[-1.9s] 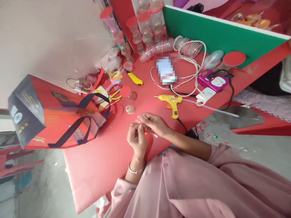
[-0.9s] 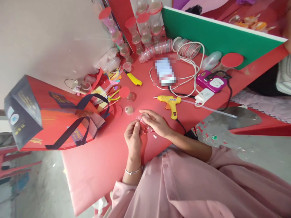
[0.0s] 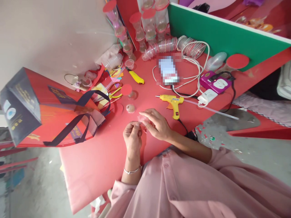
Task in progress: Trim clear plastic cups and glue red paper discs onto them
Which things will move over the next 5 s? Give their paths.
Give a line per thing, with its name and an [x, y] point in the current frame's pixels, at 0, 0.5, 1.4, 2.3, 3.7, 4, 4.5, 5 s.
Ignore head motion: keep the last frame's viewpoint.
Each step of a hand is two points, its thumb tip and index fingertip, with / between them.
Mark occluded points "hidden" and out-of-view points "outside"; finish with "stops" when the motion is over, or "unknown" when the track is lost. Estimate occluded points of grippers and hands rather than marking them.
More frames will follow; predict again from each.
left hand: [138, 123]/[139, 125] [138, 122]/[141, 130] [139, 123]/[141, 121] [145, 123]/[143, 124] [143, 123]/[145, 125] [144, 124]/[147, 126] [144, 125]/[146, 128] [143, 123]/[145, 128]
right hand: [144, 122]/[139, 113] [144, 120]/[139, 114] [147, 116]/[142, 109] [149, 112]/[144, 109] [144, 118]/[145, 111] [144, 117]/[145, 112] [144, 119]/[145, 114] [143, 117]/[143, 115]

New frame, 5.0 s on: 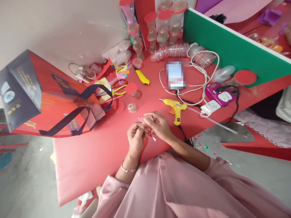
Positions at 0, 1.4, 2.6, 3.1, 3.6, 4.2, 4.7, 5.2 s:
right hand: [145, 118]/[144, 116] [147, 118]/[146, 115] [147, 120]/[146, 114] [146, 121]/[145, 114] [148, 119]/[147, 110] [148, 119]/[147, 111] stops

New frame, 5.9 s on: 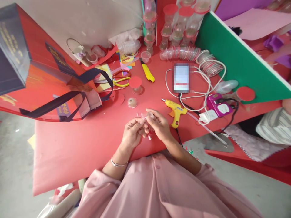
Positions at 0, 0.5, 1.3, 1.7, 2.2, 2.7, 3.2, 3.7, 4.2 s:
small clear plastic cup: [147, 117] [147, 118] [148, 117] [147, 119] [148, 113] [144, 110] [143, 110] [145, 111] [146, 108]
left hand: [145, 121]/[144, 124] [144, 121]/[141, 125] [142, 120]/[143, 123] [145, 121]/[143, 127] [142, 117]/[142, 123] [142, 111]/[141, 113] [142, 114]/[140, 124] [145, 118]/[148, 121] [150, 117]/[147, 120]
right hand: [148, 117]/[146, 110] [146, 119]/[147, 110] [148, 118]/[148, 110] [147, 120]/[147, 113] [145, 113]/[145, 106] [144, 104]/[143, 104] [141, 110]/[141, 107] [146, 106]/[145, 107] [152, 100]/[146, 101]

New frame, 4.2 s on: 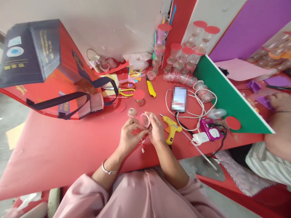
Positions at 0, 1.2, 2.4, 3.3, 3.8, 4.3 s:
small clear plastic cup: [145, 120] [144, 124] [142, 124] [142, 124] [139, 124] [135, 124]
left hand: [147, 129]/[144, 131] [143, 126]/[142, 129] [140, 123]/[139, 126] [140, 124]/[139, 125] [140, 123]/[140, 123] unknown
right hand: [151, 113]/[146, 113] [144, 118]/[142, 118] [143, 121]/[140, 118] [144, 121]/[140, 118] [143, 121]/[139, 117] [139, 123]/[136, 117]

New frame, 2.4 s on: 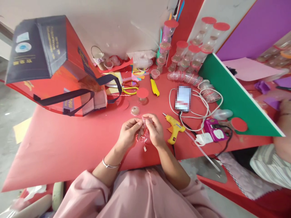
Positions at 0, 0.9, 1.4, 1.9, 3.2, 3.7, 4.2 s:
small clear plastic cup: [145, 123] [146, 123] [142, 122] [138, 122] [137, 125] stops

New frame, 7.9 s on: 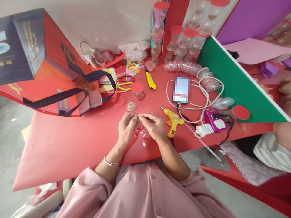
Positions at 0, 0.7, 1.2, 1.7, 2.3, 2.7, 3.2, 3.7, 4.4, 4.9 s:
left hand: [137, 116]/[137, 117] [138, 118]/[141, 118] [131, 113]/[136, 111] [128, 109]/[137, 115] [136, 113]/[134, 114] [137, 116]/[138, 115] [136, 118]/[137, 117] [136, 120]/[138, 119] [137, 121]/[138, 119] [136, 123]/[139, 120]
right hand: [140, 117]/[138, 116] [141, 116]/[142, 119] [145, 114]/[142, 117] [145, 116]/[142, 115] [141, 116]/[139, 115] [141, 117]/[137, 112] [140, 118]/[137, 116] stops

